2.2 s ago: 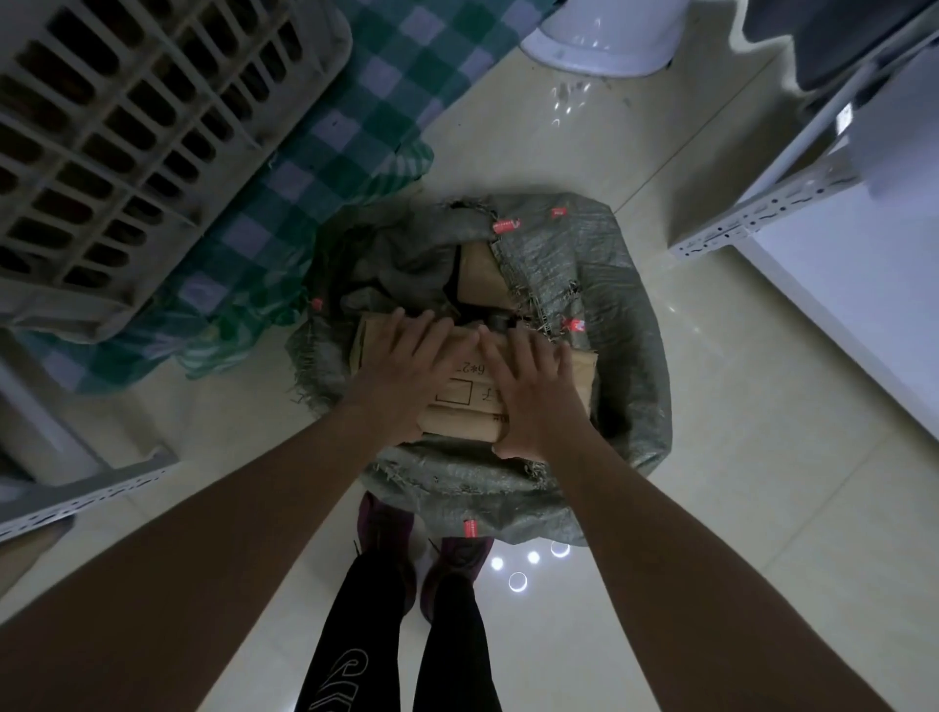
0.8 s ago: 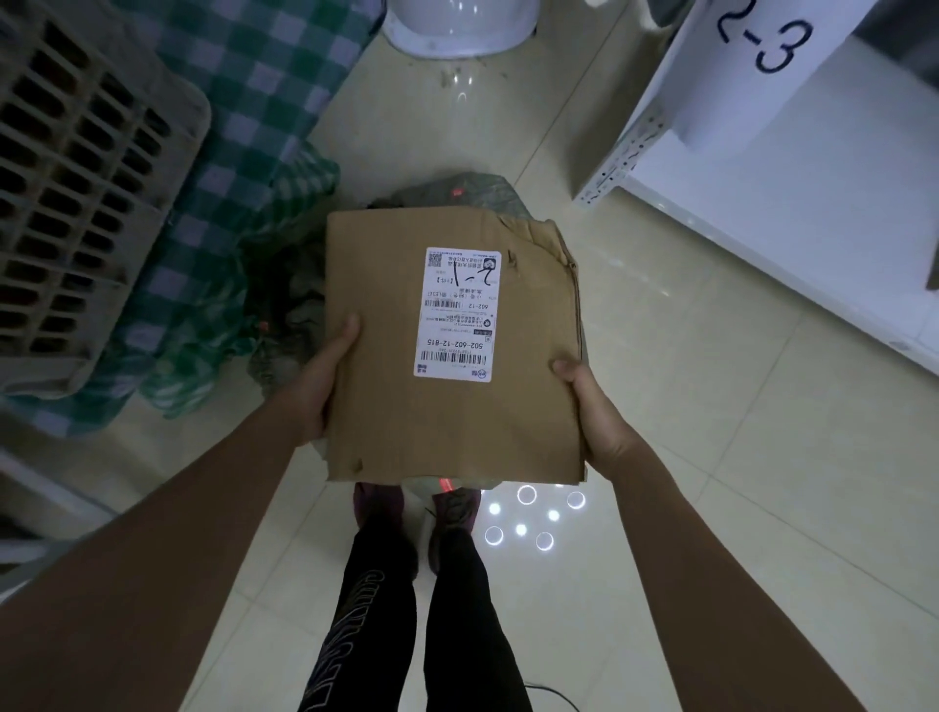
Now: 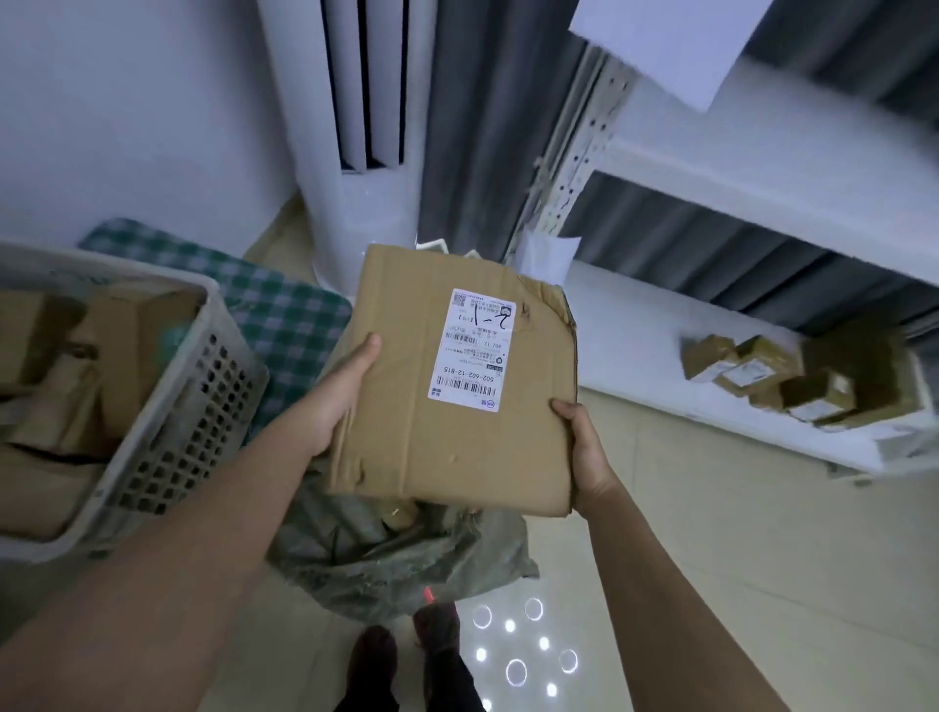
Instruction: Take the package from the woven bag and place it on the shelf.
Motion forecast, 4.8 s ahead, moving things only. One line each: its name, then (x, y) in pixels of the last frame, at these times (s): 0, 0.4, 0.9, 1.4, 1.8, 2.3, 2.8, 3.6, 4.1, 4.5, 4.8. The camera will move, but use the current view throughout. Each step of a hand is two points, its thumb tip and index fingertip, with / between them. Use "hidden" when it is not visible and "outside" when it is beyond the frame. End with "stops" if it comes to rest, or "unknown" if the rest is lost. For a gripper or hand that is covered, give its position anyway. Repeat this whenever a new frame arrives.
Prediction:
wide cardboard box with a crushed corner: (455, 382) (612, 256) hidden hidden hidden hidden hidden outside outside hidden hidden
left hand: (381, 326)/(393, 353) (499, 127)/(485, 183) unknown
right hand: (550, 405)/(519, 413) (778, 330)/(713, 327) unknown

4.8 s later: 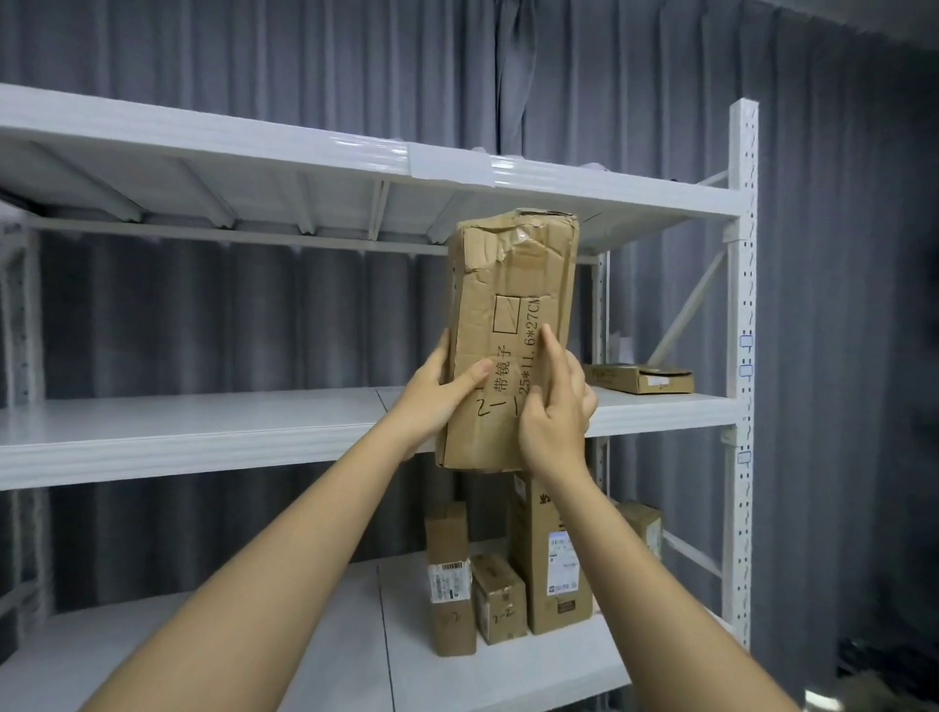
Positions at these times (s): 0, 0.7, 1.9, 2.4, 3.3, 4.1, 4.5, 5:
wide cardboard box with a crushed corner: (508, 341) (606, 338) (629, 330) (624, 331) (617, 333) hidden hidden hidden
left hand: (497, 359)/(465, 323) (590, 352)/(569, 333) (624, 336)/(591, 325) (624, 363)/(583, 336) (601, 374)/(578, 363) outside unknown
right hand: (539, 392)/(543, 321) (628, 375)/(636, 319) (633, 361)/(658, 318) (633, 372)/(646, 334) (638, 373)/(634, 350) (452, 707)/outside outside unknown

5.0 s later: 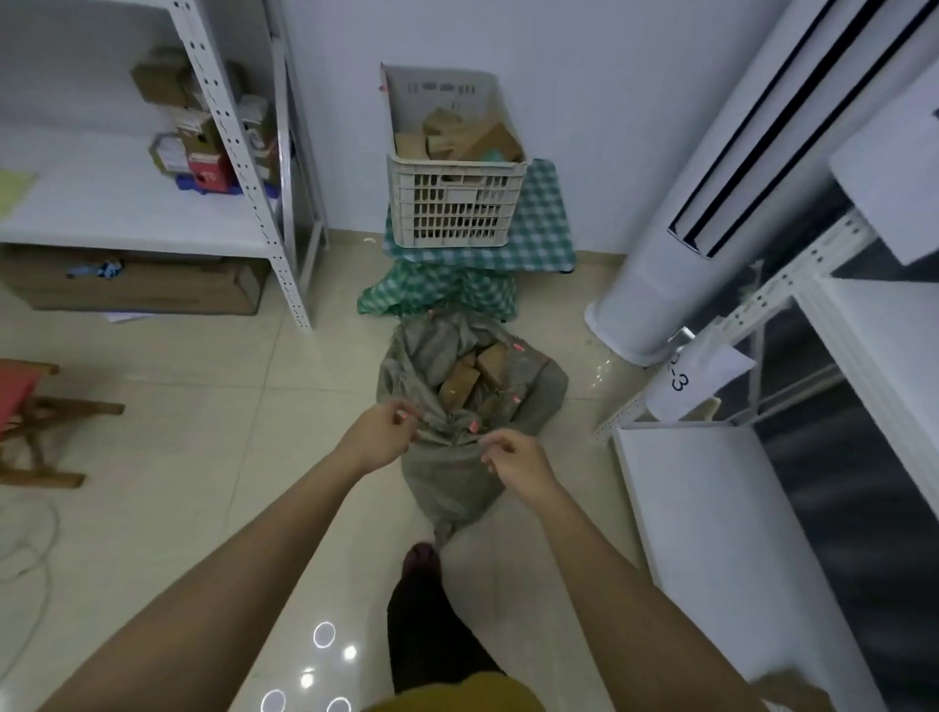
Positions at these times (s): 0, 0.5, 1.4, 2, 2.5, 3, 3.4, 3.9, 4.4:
long taped cardboard box: (459, 383) (459, 383) (459, 383) (456, 384) (462, 382) (469, 372) (466, 375) (477, 364) (484, 356)
left hand: (414, 415)/(418, 415) (399, 278)/(399, 281) (424, 352)/(425, 355) (422, 389)/(440, 384) (422, 384)/(427, 384) (476, 356)/(482, 350) (469, 357)/(477, 360) (475, 354)/(475, 348) (483, 339)/(485, 337)
right hand: (490, 451)/(477, 450) (469, 347)/(456, 350) (441, 385)/(441, 385) (440, 394)/(457, 395) (439, 389)/(473, 394) (437, 390)/(478, 396) (451, 365)/(489, 365) (462, 361)/(495, 366) (465, 353)/(499, 359)

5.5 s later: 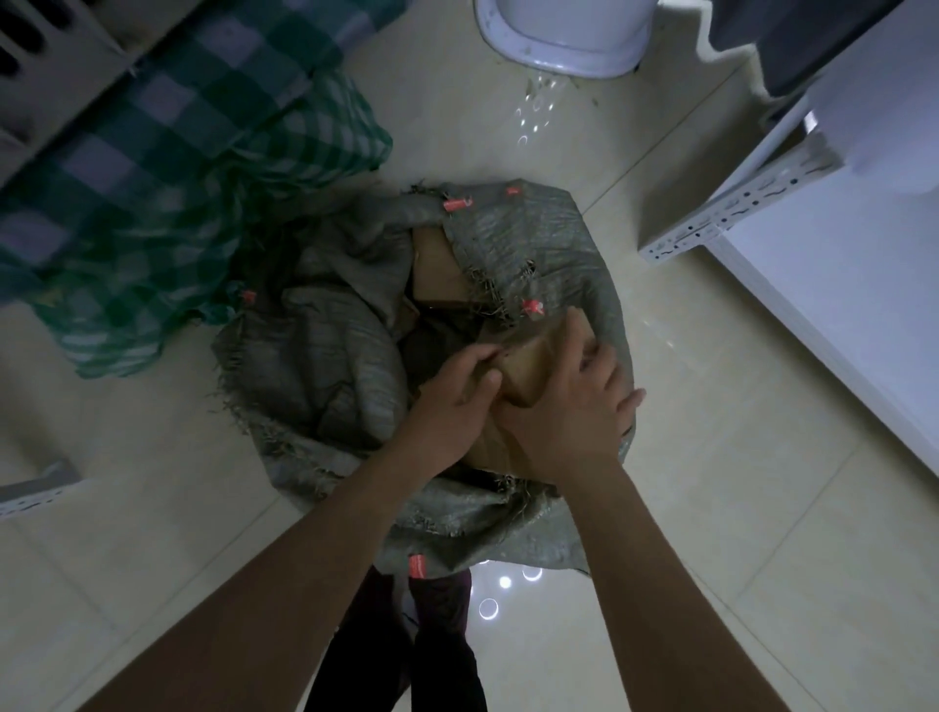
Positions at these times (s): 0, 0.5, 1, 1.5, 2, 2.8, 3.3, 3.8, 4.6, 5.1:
long taped cardboard box: (531, 396) (525, 377) (475, 386) (436, 387) (440, 429) (419, 455) (423, 465) (424, 514) hidden hidden
left hand: (501, 369)/(502, 345) (460, 384)/(442, 401) (482, 366)/(499, 408) (455, 404)/(430, 411) (443, 452)/(419, 432) (406, 464)/(379, 425) (385, 496)/(380, 441) (324, 609)/(356, 489) unknown
right hand: (490, 378)/(573, 305) (563, 452)/(684, 354) (514, 503)/(642, 418) (559, 421)/(529, 424) (458, 470)/(442, 446) (410, 494)/(486, 433) (441, 483)/(456, 464) (452, 610)/(522, 509) unknown

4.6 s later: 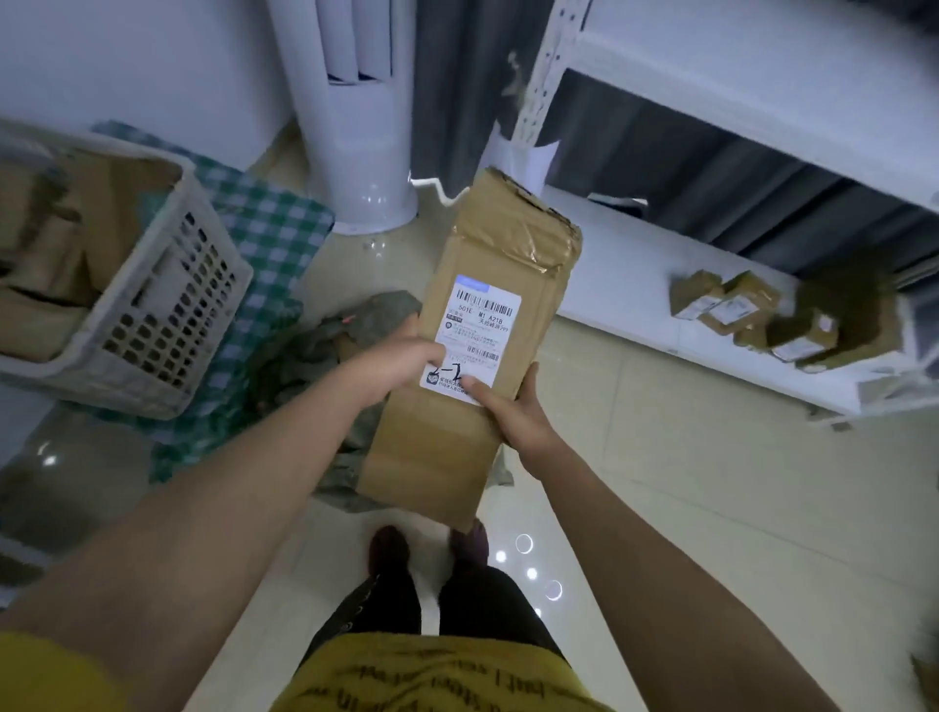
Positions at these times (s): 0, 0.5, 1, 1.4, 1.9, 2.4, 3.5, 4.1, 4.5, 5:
long taped cardboard box: (469, 349) (741, 304) outside outside outside outside outside outside outside outside
left hand: (440, 363)/(447, 328) (713, 318)/(706, 242) outside outside outside outside outside outside outside outside
right hand: (458, 376)/(509, 353) (724, 335)/(732, 302) outside outside outside outside outside outside outside outside

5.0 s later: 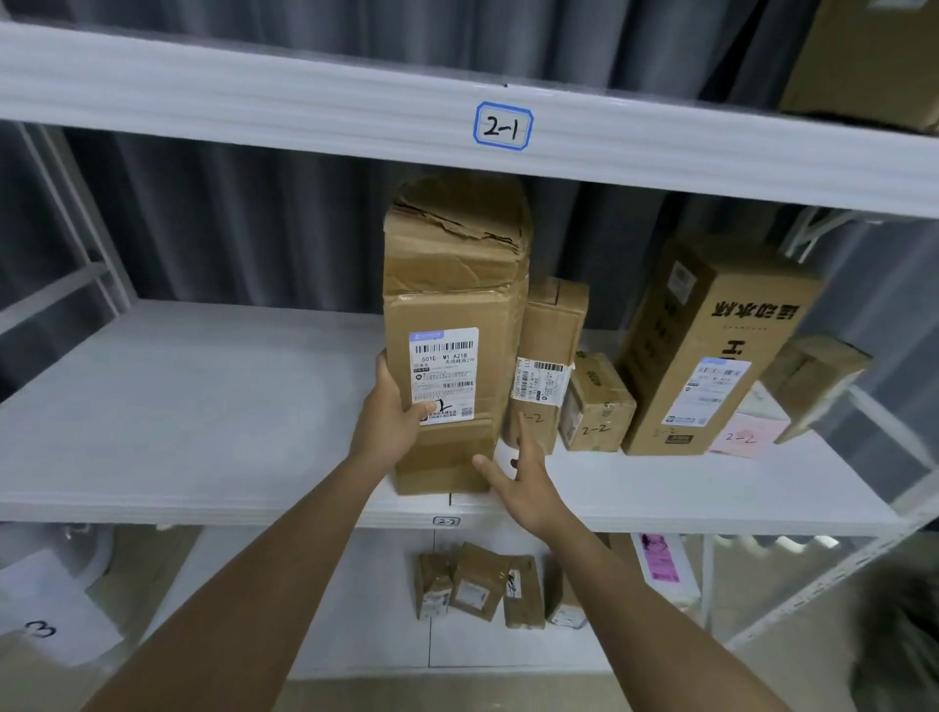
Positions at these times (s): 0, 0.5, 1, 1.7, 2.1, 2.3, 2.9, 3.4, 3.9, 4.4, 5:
long taped cardboard box: (453, 338) (461, 325) (466, 319) (478, 321) (482, 319) (482, 321) (487, 315) (493, 305) (493, 305) hidden hidden
left hand: (429, 402)/(397, 350) (442, 378)/(411, 330) (452, 361)/(421, 313) (451, 365)/(409, 319) (452, 379)/(397, 331) (451, 385)/(396, 333) (397, 410)/(359, 361) (261, 499)/(253, 483) outside unknown
right hand: (469, 451)/(517, 403) (489, 446)/(523, 407) (506, 445)/(527, 410) (487, 448)/(492, 412) (492, 439)/(493, 405) (487, 445)/(494, 406) (454, 447)/(453, 407) (343, 488)/(318, 469) outside outside outside

